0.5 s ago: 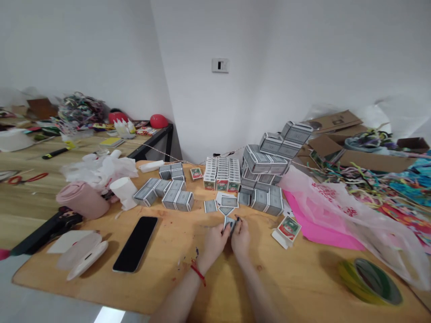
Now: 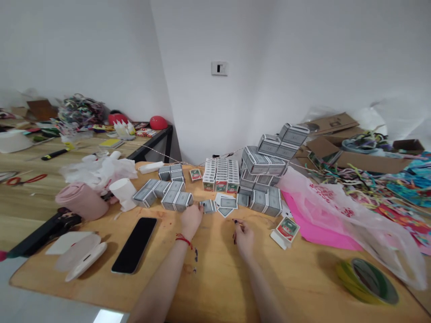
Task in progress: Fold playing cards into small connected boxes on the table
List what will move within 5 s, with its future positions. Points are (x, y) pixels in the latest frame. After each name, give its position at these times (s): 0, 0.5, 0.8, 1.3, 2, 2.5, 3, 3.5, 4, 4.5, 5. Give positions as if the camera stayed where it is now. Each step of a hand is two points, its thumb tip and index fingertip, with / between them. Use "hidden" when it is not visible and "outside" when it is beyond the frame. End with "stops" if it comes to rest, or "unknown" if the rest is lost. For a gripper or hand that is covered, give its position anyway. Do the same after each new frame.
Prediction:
red-suit playing card: (225, 212) (225, 212) (225, 212) (229, 209) (243, 215) (246, 216) (237, 214) (232, 222) (235, 221) stops
three of hearts playing card: (228, 203) (228, 203) (228, 203) (228, 203) (229, 202) (223, 197) (228, 216) (226, 213) (227, 218) stops
left hand: (202, 206)/(199, 211) (211, 213)/(214, 207) (217, 210)/(219, 207) (224, 207)/(226, 206) (227, 207)/(231, 201) (220, 203)/(222, 201) (223, 215)/(225, 214) (226, 219)/(223, 215) (223, 218)/(222, 224) (224, 217)/(224, 220) (225, 217)/(225, 220)
right hand: (237, 220)/(234, 221) (238, 220)/(233, 225) (238, 220)/(232, 225) (239, 219)/(233, 224) (246, 219)/(247, 212) (245, 219)/(244, 213) (237, 216)/(237, 216) (234, 219)/(233, 220) stops

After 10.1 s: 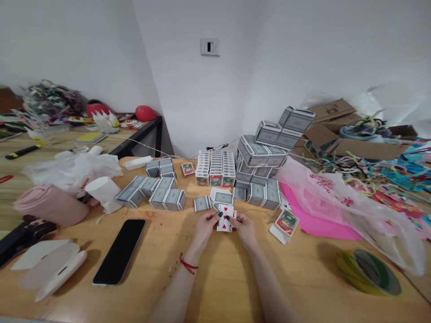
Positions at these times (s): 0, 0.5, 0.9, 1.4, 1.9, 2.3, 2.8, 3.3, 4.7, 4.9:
left hand: (223, 215)/(223, 216) (220, 215)/(222, 217) (218, 215)/(220, 220) (219, 214)/(217, 227) (218, 214)/(219, 222) (222, 215)/(220, 224) (223, 217)/(222, 223) (218, 215)/(218, 219) (225, 223)/(227, 225) (225, 223)/(227, 225)

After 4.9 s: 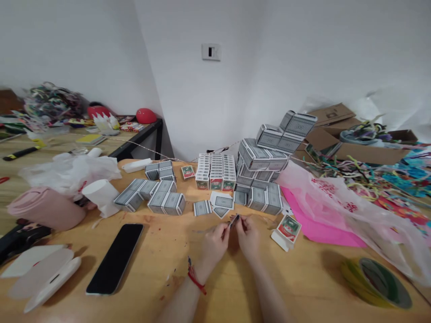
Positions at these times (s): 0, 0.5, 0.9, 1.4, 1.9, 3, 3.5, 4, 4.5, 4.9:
left hand: (225, 229)/(228, 231) (225, 228)/(227, 230) (225, 229)/(228, 233) (224, 229)/(227, 231) (227, 229)/(229, 231) (221, 223)/(224, 226) (220, 221)/(221, 224) (222, 224)/(223, 224) (220, 221)/(220, 223) (224, 225)/(225, 225)

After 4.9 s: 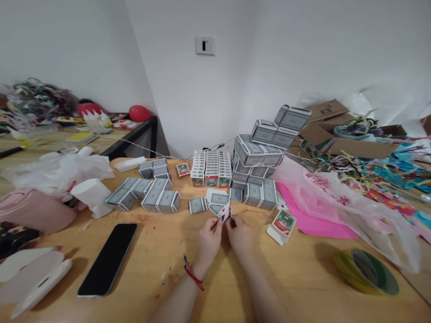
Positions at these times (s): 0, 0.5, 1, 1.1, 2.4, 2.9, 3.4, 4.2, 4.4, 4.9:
left hand: (220, 222)/(221, 222) (219, 220)/(219, 220) (218, 220)/(217, 220) (218, 220)/(217, 220) (222, 224)/(223, 225) (222, 224)/(224, 225) (222, 224)/(224, 224) (221, 220)/(220, 221) (218, 217)/(216, 220) (220, 220)/(215, 212)
right hand: (230, 219)/(229, 220) (230, 219)/(228, 220) (228, 218)/(225, 216) (228, 218)/(225, 216) (231, 216)/(228, 213) (233, 216)/(229, 211) (234, 214)/(230, 212) (237, 210)/(228, 211) (231, 213)/(222, 214) (229, 217)/(223, 221)

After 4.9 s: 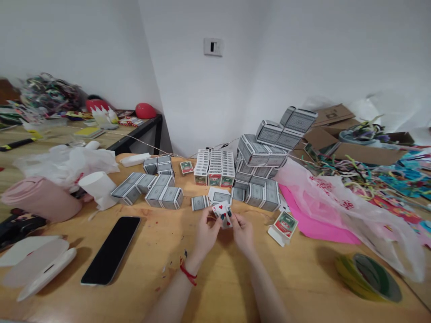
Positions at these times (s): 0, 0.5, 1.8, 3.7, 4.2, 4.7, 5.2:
left hand: (221, 218)/(217, 210) (222, 219)/(222, 220) (219, 218)/(222, 218) (214, 215)/(218, 215) (215, 215)/(217, 217) (215, 221)/(222, 219) (211, 219)/(218, 215)
right hand: (230, 215)/(224, 219) (227, 224)/(219, 223) (230, 220)/(225, 217) unknown

